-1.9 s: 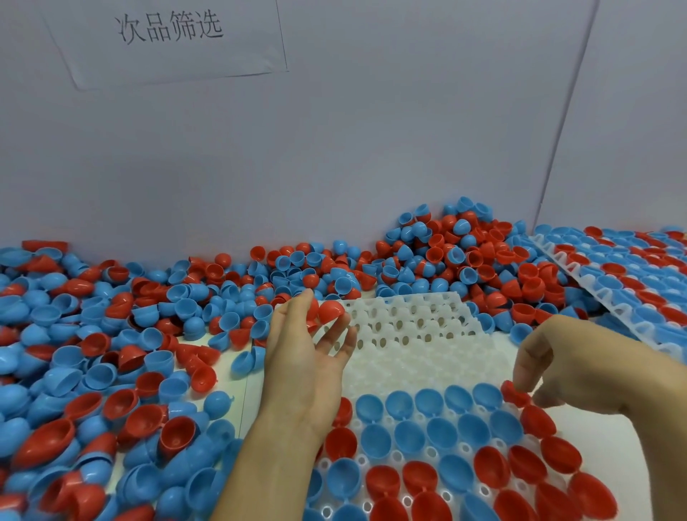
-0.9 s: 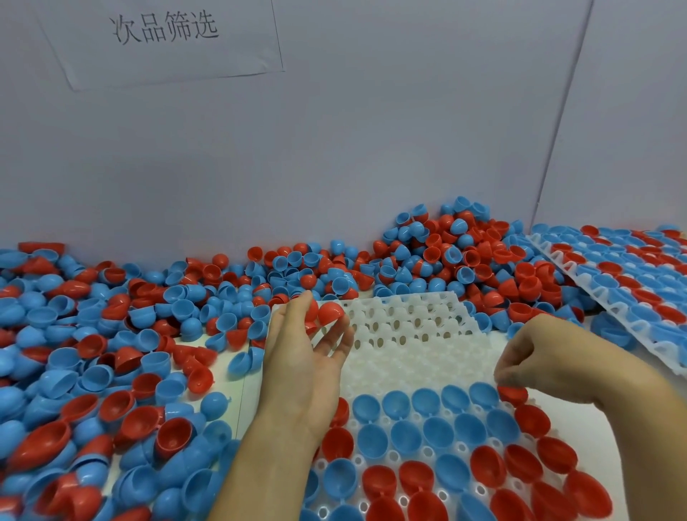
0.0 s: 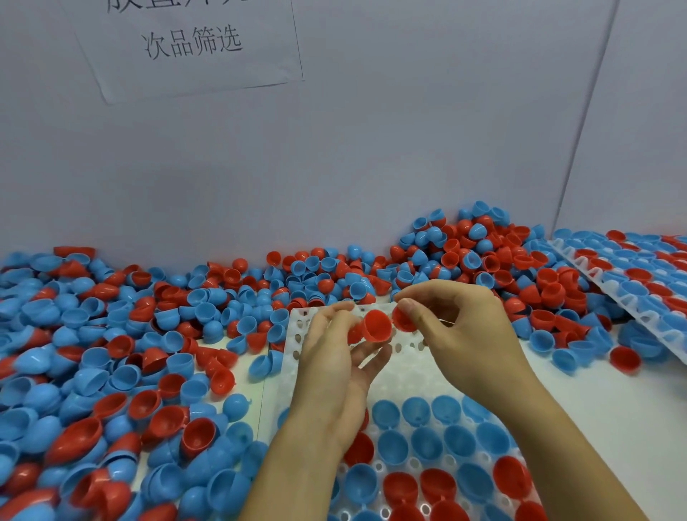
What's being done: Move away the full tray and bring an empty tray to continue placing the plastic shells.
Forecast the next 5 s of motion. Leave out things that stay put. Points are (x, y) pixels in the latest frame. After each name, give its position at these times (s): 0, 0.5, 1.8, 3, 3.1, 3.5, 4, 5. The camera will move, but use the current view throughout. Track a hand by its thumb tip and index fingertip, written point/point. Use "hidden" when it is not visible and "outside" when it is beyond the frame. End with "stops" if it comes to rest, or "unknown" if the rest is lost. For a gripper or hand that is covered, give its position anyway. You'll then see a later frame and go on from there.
red hinged plastic shell: (390, 322) (395, 309) (511, 366) (516, 365) stops
red hinged plastic shell: (354, 332) (369, 349) (211, 324) hidden hidden hidden hidden hidden
left hand: (363, 312)/(369, 303) (381, 298)/(392, 317) (215, 307)/(224, 288) (214, 321)/(207, 272) (255, 323)/(261, 278) (372, 265)/(332, 240) (356, 280)/(329, 256) (243, 219)/(246, 215)
right hand: (397, 301)/(392, 301) (407, 289)/(403, 268) (519, 360)/(501, 358) (403, 275)/(389, 271) (398, 277)/(384, 273) (407, 273)/(396, 269) (415, 273)/(402, 269) (401, 278)/(389, 270)

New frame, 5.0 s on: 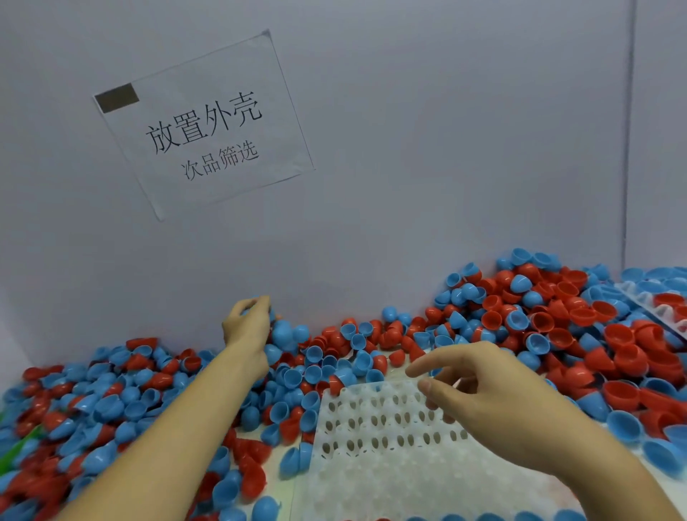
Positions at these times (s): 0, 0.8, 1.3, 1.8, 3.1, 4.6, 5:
red hinged plastic shell: hidden (305, 421) (309, 415) (339, 428) hidden hidden hidden
blue hinged plastic shell: hidden (327, 394) (334, 387) (356, 381) (403, 378) (542, 468) (540, 469)
blue hinged plastic shell: hidden (323, 436) (329, 423) (354, 447) (357, 441) stops
blue hinged plastic shell: (281, 335) (286, 378) (287, 384) hidden (317, 382) stops
left hand: (268, 306)/(271, 301) (293, 364)/(292, 350) (284, 370)/(282, 357) (339, 362)/(346, 358) (345, 362)/(342, 346) stops
right hand: (413, 372)/(399, 364) (326, 388)/(323, 404) (339, 386)/(334, 400) (386, 387)/(361, 387) (412, 374)/(400, 376) (535, 448)/(525, 450) (542, 474)/(526, 466)

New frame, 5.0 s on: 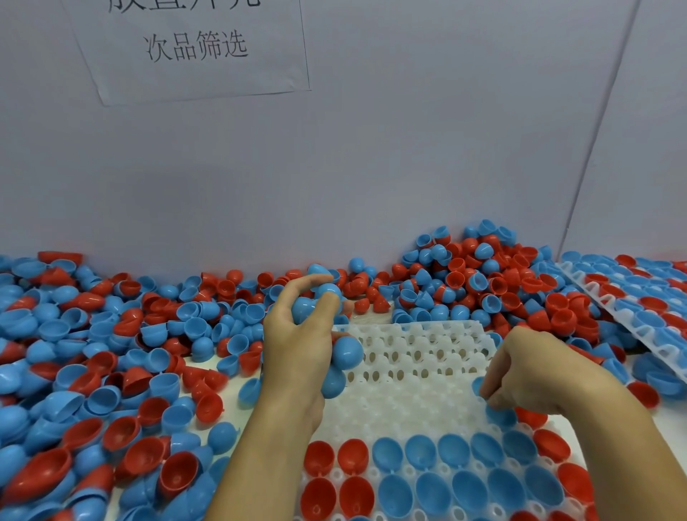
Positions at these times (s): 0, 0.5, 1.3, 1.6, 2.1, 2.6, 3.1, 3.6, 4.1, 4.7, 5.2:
red hinged plastic shell: hidden hidden (327, 343) (328, 344) (319, 330) (310, 329) (294, 332) (310, 329) (314, 330) (319, 332) (319, 334)
blue hinged plastic shell: (340, 366) (341, 364) (339, 362) (340, 362) (333, 350) (330, 343) (307, 366) (325, 383) (465, 368) (463, 404) (464, 403)
blue hinged plastic shell: (324, 281) (324, 283) (321, 284) (321, 283) (303, 268) (287, 267) (263, 281) (282, 266) (290, 267) (296, 270) (306, 273)
blue hinged plastic shell: (305, 309) (304, 310) (299, 310) (300, 310) (285, 301) (271, 302) (252, 315) (269, 303) (275, 302) (281, 303) (293, 305)
left hand: (336, 287)/(337, 275) (336, 285)/(337, 275) (328, 288)/(330, 274) (331, 287)/(331, 273) (314, 273)/(317, 260) (295, 270)/(293, 258) (272, 280)/(266, 266) (295, 274)/(292, 255) (304, 275)/(299, 259) (310, 275)/(305, 260) (317, 280)/(315, 262)
right hand: (492, 405)/(479, 398) (493, 406)/(483, 400) (479, 385)/(475, 385) (479, 370)/(485, 377) (337, 329)/(333, 353) (324, 351)/(322, 352) (321, 384)/(306, 359) (314, 375)/(308, 368) (455, 375)/(455, 361) (459, 405)/(461, 378) (456, 389)/(459, 377)

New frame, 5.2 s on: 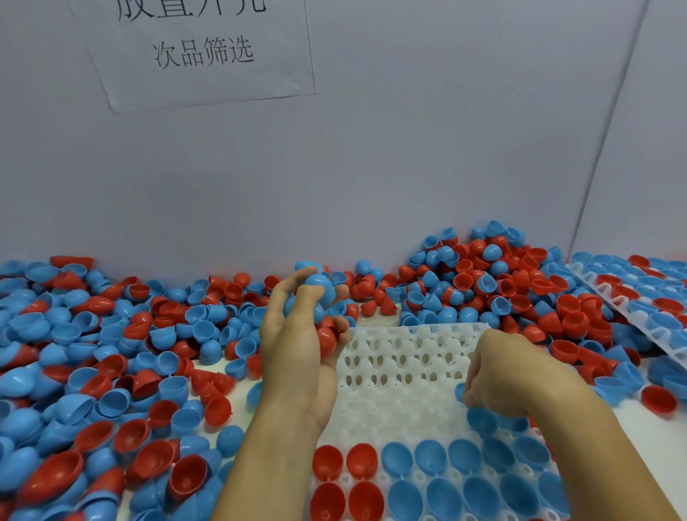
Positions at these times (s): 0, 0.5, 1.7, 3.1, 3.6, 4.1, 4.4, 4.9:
red hinged plastic shell: (326, 337) (340, 347) (351, 362) (316, 352) (321, 361) (317, 353) (324, 364) (337, 377)
blue hinged plastic shell: (313, 276) (352, 290) (368, 301) (381, 356) (393, 368) (403, 362) (397, 329) (369, 284)
blue hinged plastic shell: (301, 308) (335, 314) (349, 322) (311, 315) (326, 328) (299, 326) (321, 330) (346, 343)
left hand: (324, 283)/(322, 265) (344, 279)/(359, 281) (352, 288)/(370, 298) (314, 274)/(334, 294) (345, 285)/(341, 293) (310, 277)/(327, 302) (349, 296)/(344, 308) (380, 298)/(379, 302)
right hand: (465, 392)/(469, 380) (408, 322)/(400, 324) (381, 298)/(376, 293) (386, 372)/(352, 362) (396, 376)/(374, 340) (398, 356)/(388, 333) (393, 320)/(391, 317) (379, 300)/(375, 295)

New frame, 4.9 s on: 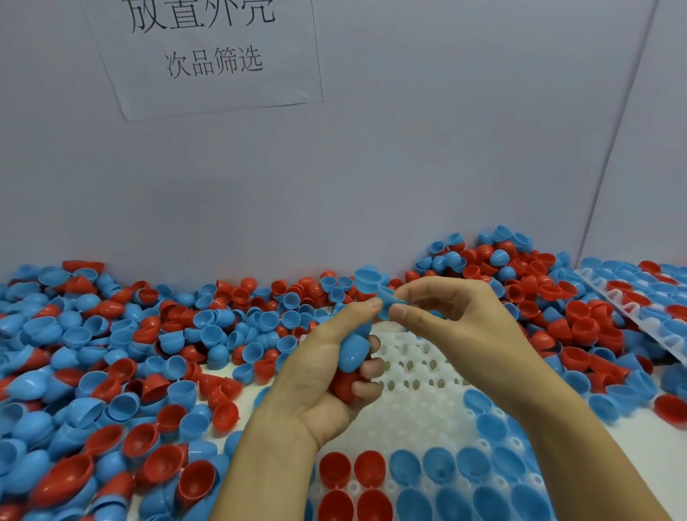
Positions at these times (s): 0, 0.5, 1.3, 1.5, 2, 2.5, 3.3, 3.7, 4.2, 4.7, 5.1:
red hinged plastic shell: (346, 384) (348, 404) (336, 382) (331, 374) (344, 376) (336, 364) (270, 357) (358, 382) (359, 376) (370, 385) (344, 357)
blue hinged plastic shell: (378, 290) (405, 330) (453, 418) stops
blue hinged plastic shell: (354, 349) (367, 378) (348, 346) (337, 338) (350, 339) (314, 331) (253, 326) (373, 333) (387, 312) (393, 320) (426, 404)
left hand: (388, 304)/(387, 308) (419, 338)/(414, 349) (377, 301)/(380, 317) (358, 291)/(358, 310) (359, 285)/(370, 309) (332, 297)/(339, 316) (260, 290)/(267, 309) (380, 279)/(412, 327) (383, 296)/(406, 322) (393, 305)/(412, 331) (338, 341)/(355, 308)
right hand: (388, 306)/(383, 301) (407, 334)/(392, 317) (457, 416)/(446, 402) (460, 413)/(450, 401) (341, 345)/(348, 315) (363, 333)/(367, 330) (389, 324)/(381, 302) (366, 339)/(360, 319) (402, 289)/(405, 276) (388, 317)/(384, 308) (427, 394)/(419, 393)

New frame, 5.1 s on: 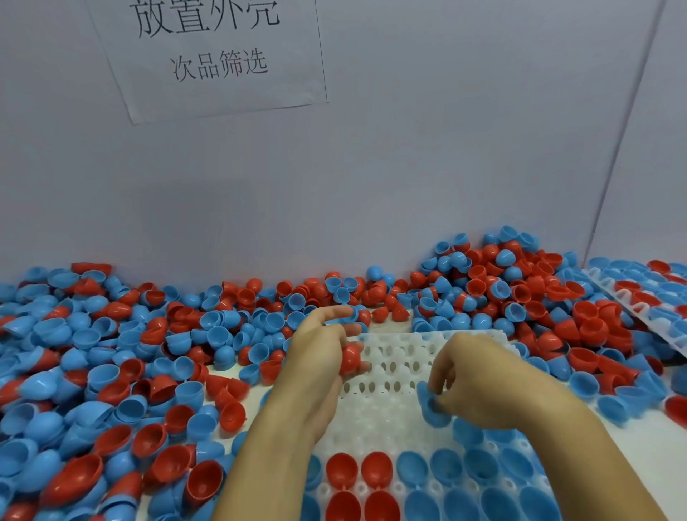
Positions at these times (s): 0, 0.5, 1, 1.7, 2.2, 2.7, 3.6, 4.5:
red hinged plastic shell: (350, 358) (349, 334) (369, 313) (406, 321) (383, 336) (393, 363) (402, 419) (402, 419)
blue hinged plastic shell: (433, 405) (431, 420) stops
left hand: (344, 342)/(361, 309) (363, 327)/(355, 297) (403, 332)/(377, 286) (415, 336)/(406, 306) (377, 305)/(380, 310) (380, 307)/(396, 342) (398, 330)/(412, 334) outside
right hand: (433, 396)/(425, 395) (439, 415)/(431, 409) (410, 339)/(397, 332) (419, 282)/(412, 285) (394, 319)/(390, 315) (392, 360)/(380, 351) (410, 349)/(395, 346) (444, 349)/(426, 346)

